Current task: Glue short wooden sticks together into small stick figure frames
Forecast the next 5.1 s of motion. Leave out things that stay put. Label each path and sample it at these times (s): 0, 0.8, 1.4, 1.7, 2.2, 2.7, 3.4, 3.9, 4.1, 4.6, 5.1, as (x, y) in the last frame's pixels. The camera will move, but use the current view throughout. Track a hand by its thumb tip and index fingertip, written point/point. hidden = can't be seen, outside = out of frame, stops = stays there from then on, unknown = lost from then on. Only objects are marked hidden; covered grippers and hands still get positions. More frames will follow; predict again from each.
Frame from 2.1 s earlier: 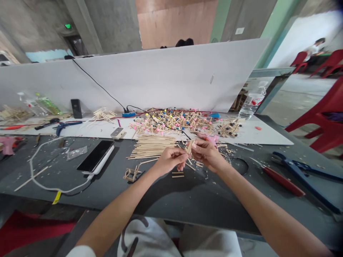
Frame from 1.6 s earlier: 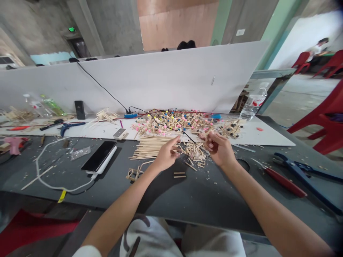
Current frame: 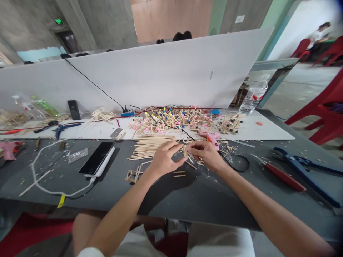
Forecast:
small glued wooden stick piece: (185, 151) (184, 154) (184, 154) (184, 151) (180, 188) stops
left hand: (186, 158)/(185, 146) (184, 160)/(184, 151) (185, 160)/(184, 152) (185, 158)/(181, 148) (181, 196)/(174, 189) (175, 195)/(171, 195) (174, 190)/(176, 193) (173, 189)/(175, 193) (173, 189)/(175, 189) (176, 189)/(178, 190) (174, 189)/(177, 188)
right hand: (187, 149)/(187, 150) (185, 152)/(185, 153) (186, 151)/(186, 152) (188, 145)/(190, 148) (191, 191)/(189, 193) (186, 196)/(186, 192) (190, 191)/(186, 191) stops

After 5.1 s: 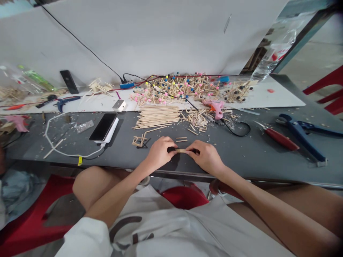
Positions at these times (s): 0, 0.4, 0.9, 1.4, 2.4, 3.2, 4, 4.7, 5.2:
left hand: (175, 151)/(178, 150) (174, 148)/(172, 146) (171, 141)/(174, 143) (175, 145)/(176, 142) (175, 147)/(175, 146) (172, 143)/(174, 147) (170, 135)/(166, 143) (177, 137)/(181, 132) (177, 150)/(177, 153)

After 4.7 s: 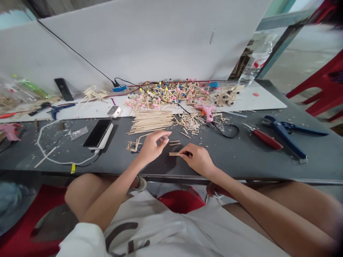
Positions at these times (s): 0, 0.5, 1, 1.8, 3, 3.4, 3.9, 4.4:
left hand: (169, 141)/(173, 136) (170, 154)/(171, 156) (171, 154)/(171, 156) (173, 154)/(173, 156) (174, 154)/(176, 154) (170, 154)/(171, 155) stops

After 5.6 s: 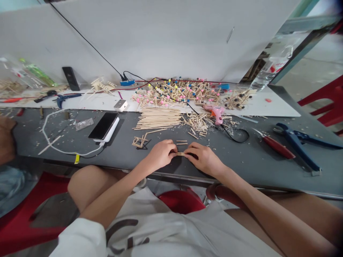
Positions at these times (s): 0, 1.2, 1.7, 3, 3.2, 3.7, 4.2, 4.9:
right hand: (186, 154)/(184, 154) (189, 157)/(185, 157) (189, 154)/(186, 154) (188, 150)/(187, 152) (189, 149)/(188, 151) (188, 149)/(183, 148) (186, 149)/(183, 148) (193, 151)/(189, 147)

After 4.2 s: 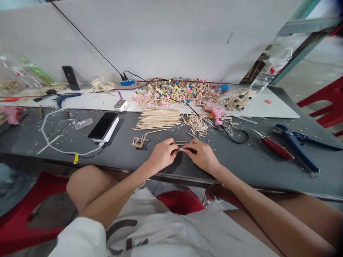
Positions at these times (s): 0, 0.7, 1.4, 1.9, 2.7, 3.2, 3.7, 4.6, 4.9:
right hand: (186, 150)/(183, 148) (192, 151)/(189, 148) (190, 149)/(184, 147) (188, 150)/(183, 152) stops

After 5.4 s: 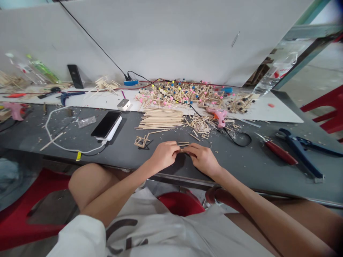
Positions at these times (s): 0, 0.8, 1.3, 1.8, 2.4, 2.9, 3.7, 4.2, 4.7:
right hand: (190, 152)/(182, 151) (190, 152)/(187, 145) (190, 151)/(187, 146) (190, 151)/(187, 146) (190, 150)/(187, 146) (190, 148)/(186, 149) (191, 147)/(193, 155) (192, 146)/(191, 150) (189, 150)/(186, 150)

